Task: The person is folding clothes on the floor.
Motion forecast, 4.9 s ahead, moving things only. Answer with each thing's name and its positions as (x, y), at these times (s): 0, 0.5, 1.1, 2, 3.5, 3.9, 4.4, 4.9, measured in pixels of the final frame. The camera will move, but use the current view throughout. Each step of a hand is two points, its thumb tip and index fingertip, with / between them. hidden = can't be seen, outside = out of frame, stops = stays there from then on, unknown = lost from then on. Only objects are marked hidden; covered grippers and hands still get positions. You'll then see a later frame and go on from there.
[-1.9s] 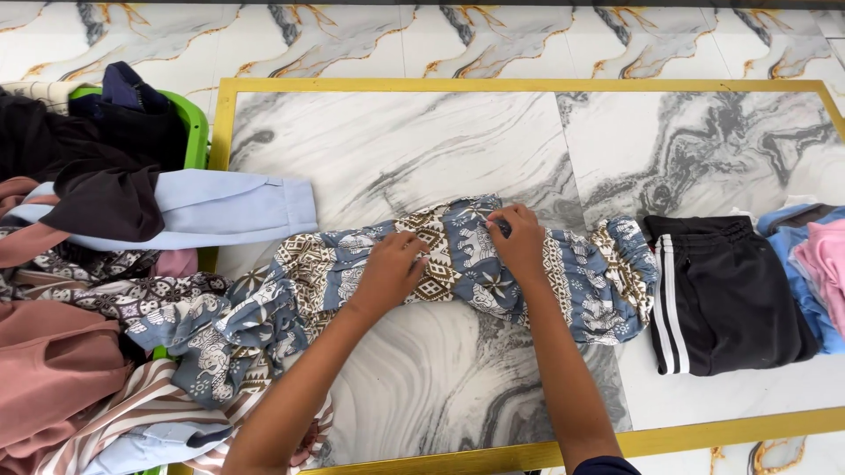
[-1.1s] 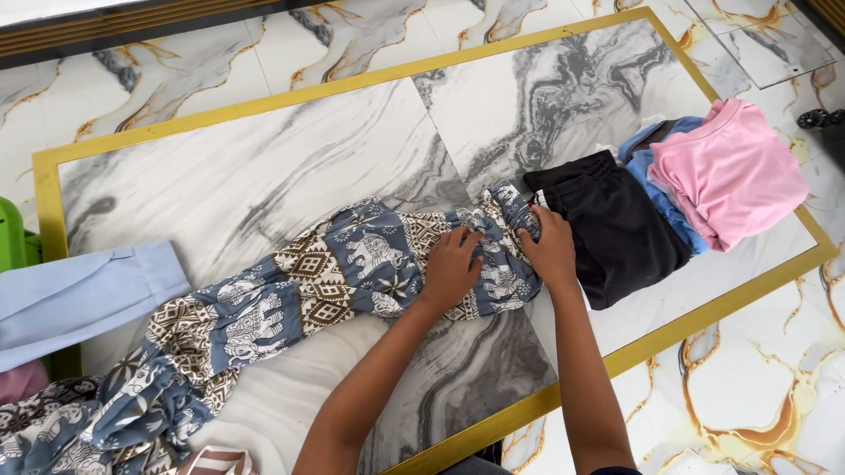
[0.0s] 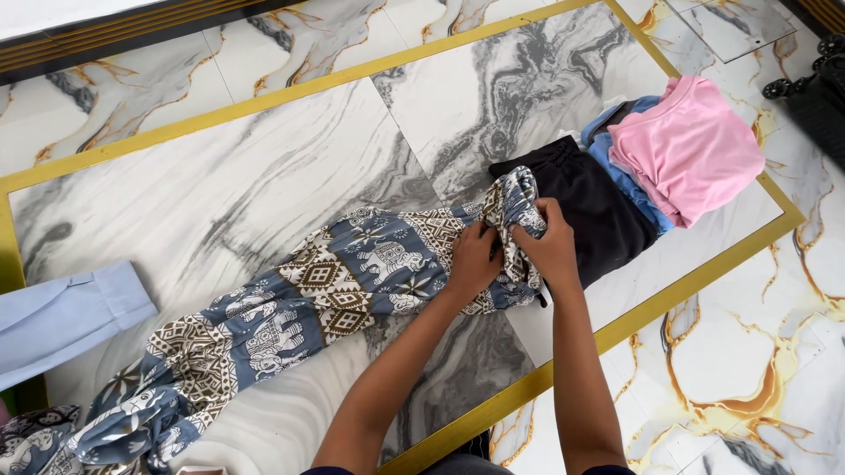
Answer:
blue elephant-print garment: (346, 284) (302, 301) (230, 357) (160, 398) (327, 314) (325, 313) (290, 336) (305, 332)
left hand: (499, 252)/(496, 231) (353, 244)/(366, 239) (144, 394)/(137, 369) (118, 406)/(90, 394) (303, 312)/(289, 291) (215, 326)/(191, 319) (163, 363)/(138, 348) (163, 397)/(129, 377)
right hand: (513, 227)/(531, 208) (365, 271)/(379, 233) (184, 396)/(169, 357) (189, 378)/(189, 362) (342, 290)/(339, 280) (234, 365)/(224, 323) (200, 383)/(176, 360) (202, 392)/(190, 381)

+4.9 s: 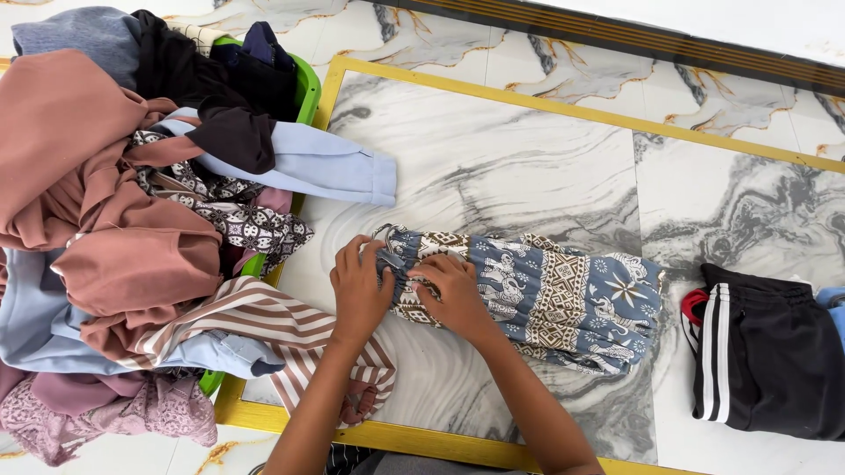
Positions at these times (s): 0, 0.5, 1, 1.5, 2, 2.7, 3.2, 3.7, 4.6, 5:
blue elephant-print garment: (512, 293) (513, 294) (506, 292) (499, 290) (497, 291) (492, 299) (494, 303) (493, 304) (508, 256) (500, 295)
left hand: (387, 274)/(379, 245) (402, 278)/(397, 267) (414, 274)/(411, 258) (484, 273)/(484, 250) (563, 277)/(557, 250) (415, 277)/(402, 244) (411, 286)/(414, 266) (424, 302)/(426, 275) (422, 237)/(425, 213) (416, 318)/(416, 290)
right hand: (415, 288)/(410, 275) (446, 277)/(444, 271) (459, 280)/(458, 271) (541, 290)/(545, 283) (602, 303)/(608, 294) (571, 297)/(572, 261) (583, 294)/(586, 272) (577, 305)/(580, 278) (602, 277)/(609, 257) (576, 349)/(581, 323)

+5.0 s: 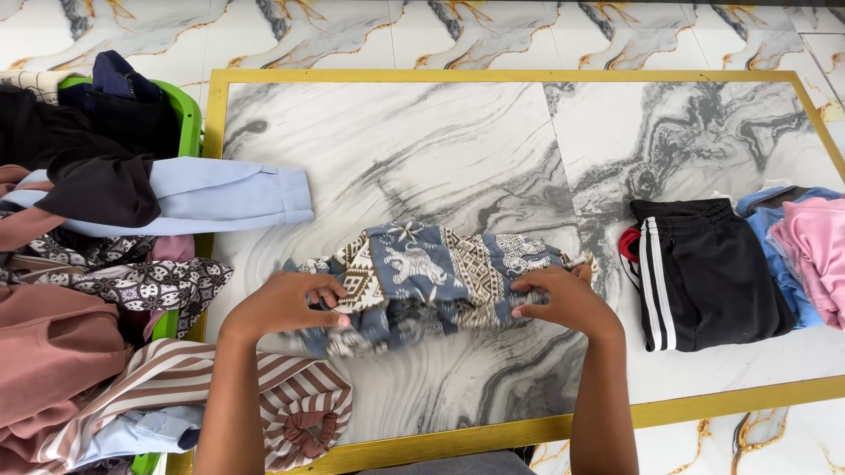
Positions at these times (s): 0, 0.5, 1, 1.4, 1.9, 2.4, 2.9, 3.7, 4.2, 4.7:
blue elephant-print garment: (430, 284) (430, 293) (433, 296) (431, 297) (433, 263) (424, 256) (413, 253) (419, 251) (418, 253) (424, 248)
left hand: (346, 329)/(344, 298) (364, 323)/(365, 303) (352, 306)/(355, 253) (339, 290)/(341, 273) (342, 265)/(330, 241) (322, 225)/(317, 217) (319, 292)/(313, 252) (294, 304)/(311, 296) (472, 265)/(474, 245) (525, 252)/(534, 224)
right hand: (514, 317)/(516, 291) (528, 283)/(531, 278) (520, 288)/(507, 251) (530, 265)/(526, 249) (541, 237)/(538, 228) (547, 204)/(550, 200) (422, 271)/(423, 259) (443, 293)/(439, 273) (515, 210)/(520, 203) (540, 239)/(548, 225)

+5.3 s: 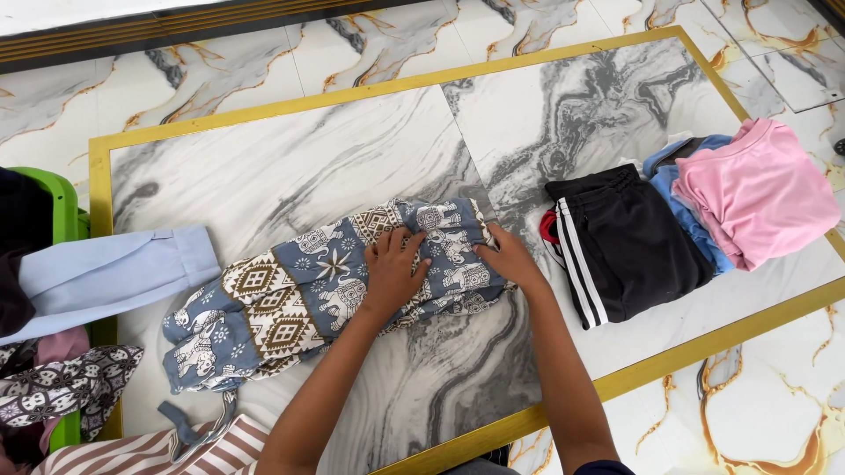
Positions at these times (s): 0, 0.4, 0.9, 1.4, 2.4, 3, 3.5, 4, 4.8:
blue elephant-print garment: (341, 288) (368, 280) (339, 290) (336, 286) (364, 283) (314, 283) (307, 286) (312, 282) (322, 284)
left hand: (428, 263)/(423, 235) (468, 263)/(464, 235) (372, 242)/(392, 246) (369, 248)/(356, 225) (394, 261)/(383, 248) (276, 286)/(280, 270) (332, 312)/(307, 292) (343, 290)/(326, 271) (325, 282)/(285, 241)
right hand: (476, 248)/(481, 234) (502, 246)/(508, 234) (386, 294)/(389, 270) (434, 252)/(439, 240) (417, 252)/(419, 239) (269, 296)/(268, 283) (327, 253)/(317, 248) (370, 235)/(364, 221) (370, 224)/(368, 218)

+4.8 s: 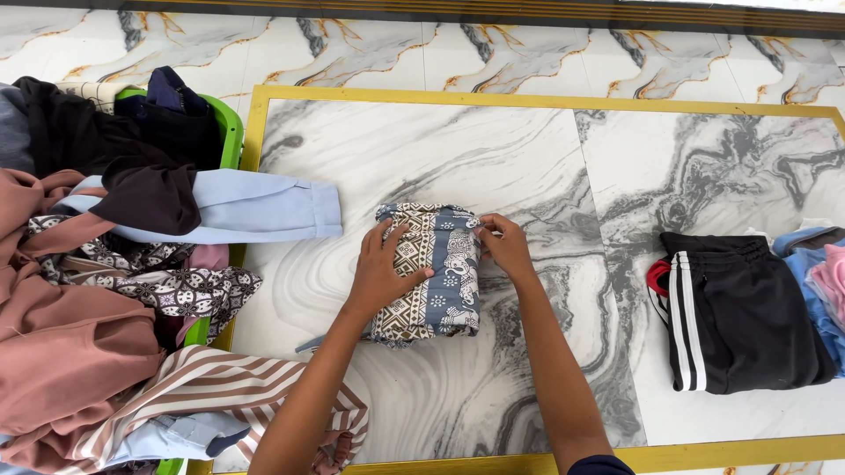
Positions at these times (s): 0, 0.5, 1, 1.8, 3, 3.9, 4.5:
blue elephant-print garment: (422, 272) (423, 270) (424, 270) (434, 229) (423, 309) (437, 305) (444, 294)
left hand: (433, 271)/(405, 225) (393, 215)/(384, 216) (403, 264)/(390, 253) (408, 237)/(402, 205) (408, 312)/(384, 282) (398, 306)/(375, 293) (408, 259)/(396, 258)
right hand: (476, 228)/(474, 222) (463, 216)/(464, 222) (459, 265)/(460, 254) (485, 245)/(486, 209) (441, 269)/(429, 239) (461, 276)/(466, 256) (485, 275)/(494, 273)

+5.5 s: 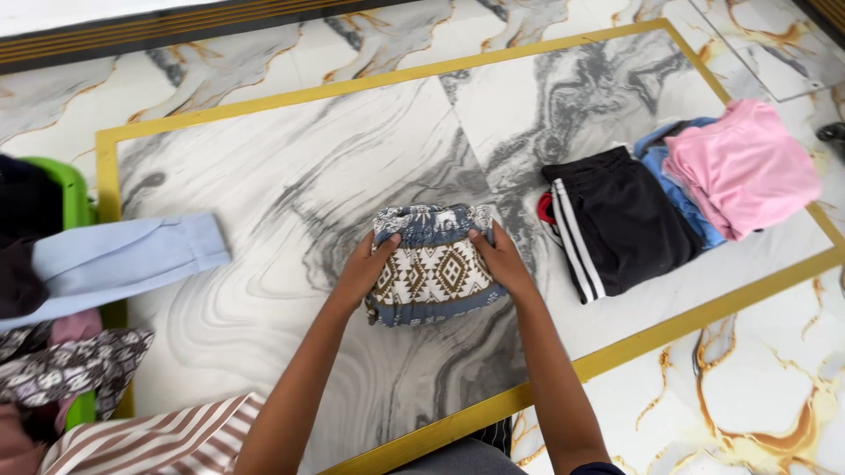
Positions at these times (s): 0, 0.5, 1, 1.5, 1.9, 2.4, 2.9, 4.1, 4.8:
blue elephant-print garment: (433, 264) (612, 215) (602, 210) (597, 215) (614, 209) (614, 209) (614, 209) hidden hidden
left hand: (396, 238)/(394, 233) (575, 198)/(560, 188) (577, 208)/(555, 200) (568, 209)/(554, 206) (501, 205)/(494, 199) (363, 238)/(357, 228) (212, 334)/(201, 324) (162, 371)/(145, 365) (32, 314)/(9, 305)
right hand: (471, 231)/(468, 219) (657, 181)/(654, 169) (637, 171)/(644, 159) (630, 183)/(636, 168) (571, 186)/(571, 176) (415, 226)/(411, 220) (253, 310)/(241, 308) (179, 347)/(163, 346) (58, 306)/(40, 303)

